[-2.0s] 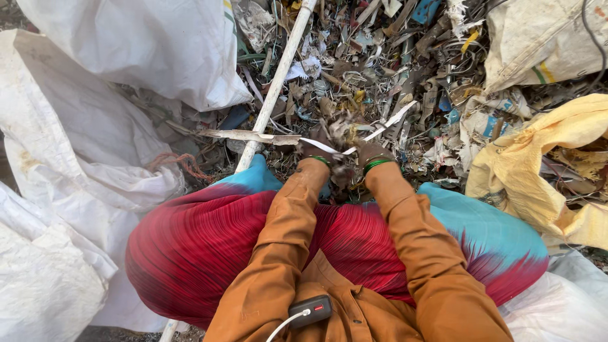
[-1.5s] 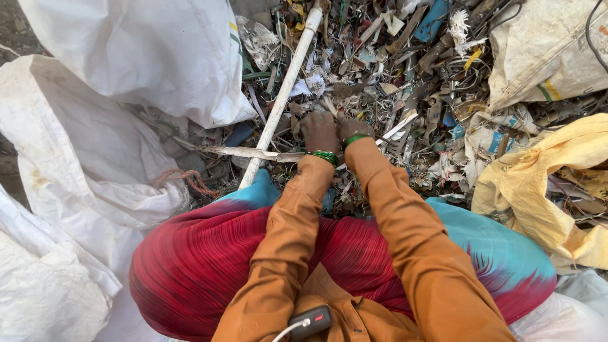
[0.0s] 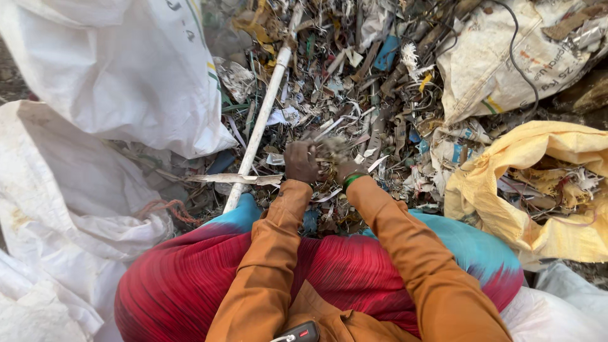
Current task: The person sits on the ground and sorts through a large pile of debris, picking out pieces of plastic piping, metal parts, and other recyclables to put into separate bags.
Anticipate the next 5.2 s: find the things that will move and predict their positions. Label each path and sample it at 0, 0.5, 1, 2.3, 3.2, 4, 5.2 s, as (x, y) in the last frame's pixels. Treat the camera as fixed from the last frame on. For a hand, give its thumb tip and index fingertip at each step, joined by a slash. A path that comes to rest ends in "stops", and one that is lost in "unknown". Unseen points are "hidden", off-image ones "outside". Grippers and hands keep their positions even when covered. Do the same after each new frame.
bunch of flat tan plastic scraps: hidden hidden hidden (306, 160) (307, 157) (290, 157) (289, 145)
left hand: (310, 147)/(309, 145) (299, 140)/(297, 134) (306, 144)/(303, 144) (305, 152)/(303, 157) (304, 156)/(302, 145) (287, 152)/(287, 144) (298, 143)/(295, 138)
right hand: (342, 170)/(345, 170) (351, 141)/(346, 134) (355, 147)/(358, 146) (373, 187)/(378, 179) (339, 128)/(337, 130) (346, 136)/(335, 127) (320, 119)/(325, 121)

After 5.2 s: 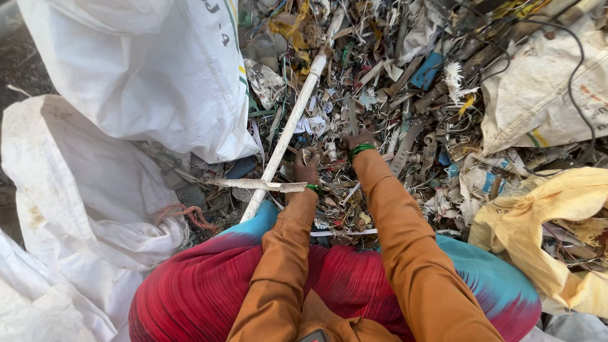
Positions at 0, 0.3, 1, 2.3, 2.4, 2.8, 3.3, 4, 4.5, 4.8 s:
bunch of flat tan plastic scraps: (309, 157) (311, 157) (316, 156) (396, 169) (395, 182) (494, 238) outside hidden hidden hidden
thin yellow straw-like strand: hidden hidden hidden hidden hidden hidden outside outside outside (386, 192)
left hand: (318, 156)/(315, 150) (320, 152)/(318, 152) (325, 162)/(312, 155) (400, 192)/(367, 170) (414, 195)/(370, 170) (478, 269)/(484, 242) outside (331, 185)/(327, 173) (352, 201)/(340, 178) (408, 219)/(407, 183)
right hand: (344, 133)/(348, 136) (380, 158)/(385, 158) (345, 165)/(341, 161) (378, 197)/(365, 194) (381, 206)/(368, 198) (471, 252)/(466, 224) outside outside (511, 279)/(519, 269) (375, 160)/(376, 139)

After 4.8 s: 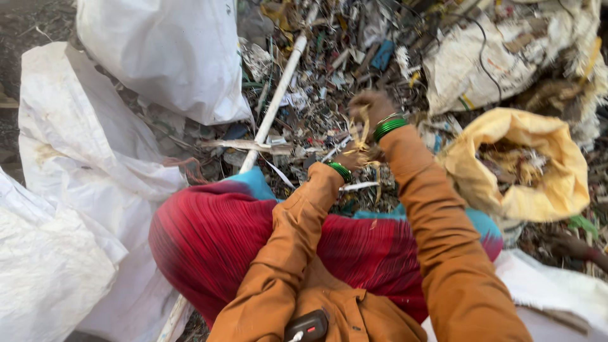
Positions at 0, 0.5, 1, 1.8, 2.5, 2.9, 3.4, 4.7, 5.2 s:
dark green ribbed hose piece: hidden hidden hidden hidden hidden hidden hidden (317, 149) (304, 148)
left hand: (379, 168)/(378, 143) (337, 174)/(331, 174) (320, 148)/(318, 148) (324, 141)/(326, 144) (323, 145)/(316, 142) (327, 140)/(333, 139) (315, 144)/(323, 145) (314, 142)/(309, 134) (301, 143)/(298, 139)
right hand: (351, 123)/(352, 105) (328, 93)/(327, 77) (330, 120)/(331, 114) (343, 143)/(339, 139) (328, 131)/(330, 130) (358, 152)/(357, 153) (335, 131)/(334, 126) (315, 114)/(318, 111) (330, 139)/(316, 122)

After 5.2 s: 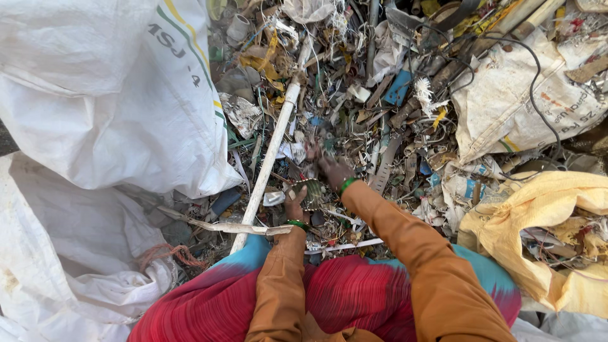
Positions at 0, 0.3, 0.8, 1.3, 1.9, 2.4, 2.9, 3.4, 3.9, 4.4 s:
dark green ribbed hose piece: (309, 194) (308, 193) (309, 195) (334, 196) (355, 211) (471, 283) outside hidden hidden hidden
small off-white plastic piece: (359, 93) (359, 93) (356, 91) (389, 198) (468, 244) hidden hidden hidden hidden hidden
left hand: (305, 189)/(301, 184) (303, 189)/(298, 183) (304, 190)/(301, 184) (329, 188)/(330, 175) (354, 206)/(353, 199) (441, 246)/(435, 223) outside (349, 239)/(341, 214) (313, 247)/(306, 223) (303, 252)/(298, 224)
right hand: (337, 179)/(319, 160) (346, 148)/(345, 143) (348, 114)/(345, 113) (378, 187)/(373, 180) (414, 224)/(449, 207) (467, 290)/(475, 278) outside outside (380, 194)/(383, 184) (367, 170)/(376, 166)

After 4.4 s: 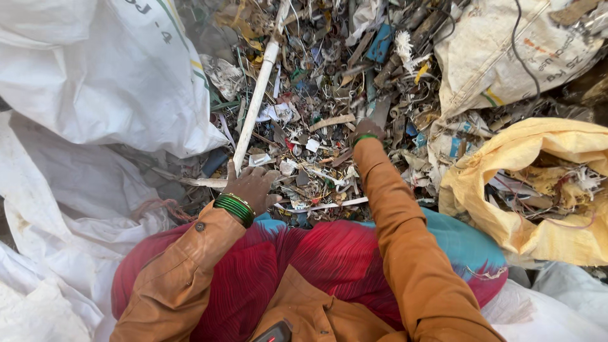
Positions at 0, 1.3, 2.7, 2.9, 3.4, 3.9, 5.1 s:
long thin white plastic strap: (323, 206) (323, 206) (323, 206) (323, 206) (323, 206) (323, 206) (318, 164)
short off-white pipe: (370, 103) (361, 182) (369, 150) (320, 225) (384, 153) (371, 190) (355, 165)
left hand: (279, 199)/(275, 173) (277, 187)/(272, 162) (268, 185)/(260, 159) (273, 189)/(264, 162) (264, 188)/(255, 165) (265, 189)/(257, 165) (271, 192)/(263, 168)
right hand: (355, 134)/(365, 130) (363, 184)/(366, 177) (388, 171)/(397, 177) (357, 231)/(344, 220) (401, 172)/(408, 182) (389, 194)/(388, 192) (378, 177)/(394, 185)

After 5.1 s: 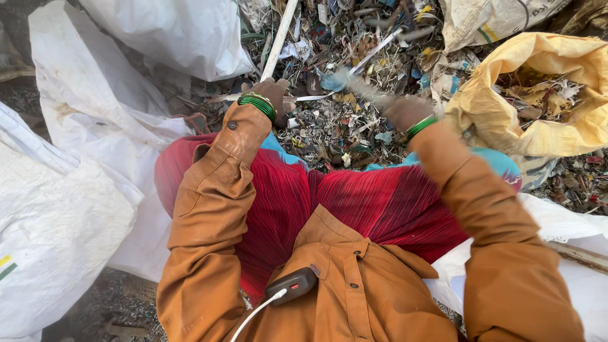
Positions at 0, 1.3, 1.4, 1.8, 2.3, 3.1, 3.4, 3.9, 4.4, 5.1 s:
long thin white plastic strap: (337, 85) (335, 82) (342, 98) (333, 127) (331, 71) stops
short off-white pipe: (369, 93) (384, 91) (386, 106) (378, 127) (397, 133) (378, 152) (410, 101) (407, 104) (365, 83) (368, 100)
left hand: (292, 108)/(285, 87) (296, 113)/(289, 92) (298, 112)/(292, 91) (297, 113)/(290, 92) (303, 116)/(296, 94) (303, 119)/(298, 94) (302, 118)/(296, 96) (311, 121)/(305, 97) (316, 122)/(311, 97) (317, 123)/(313, 99)
right hand: (388, 108)/(402, 119) (400, 113)/(404, 111) (406, 126)/(409, 125) (402, 137)/(401, 140) (415, 138)/(420, 134) (396, 154)/(401, 154) (425, 111)/(432, 114) (414, 129)/(404, 127) (358, 93)/(349, 95) (356, 114)/(345, 117)

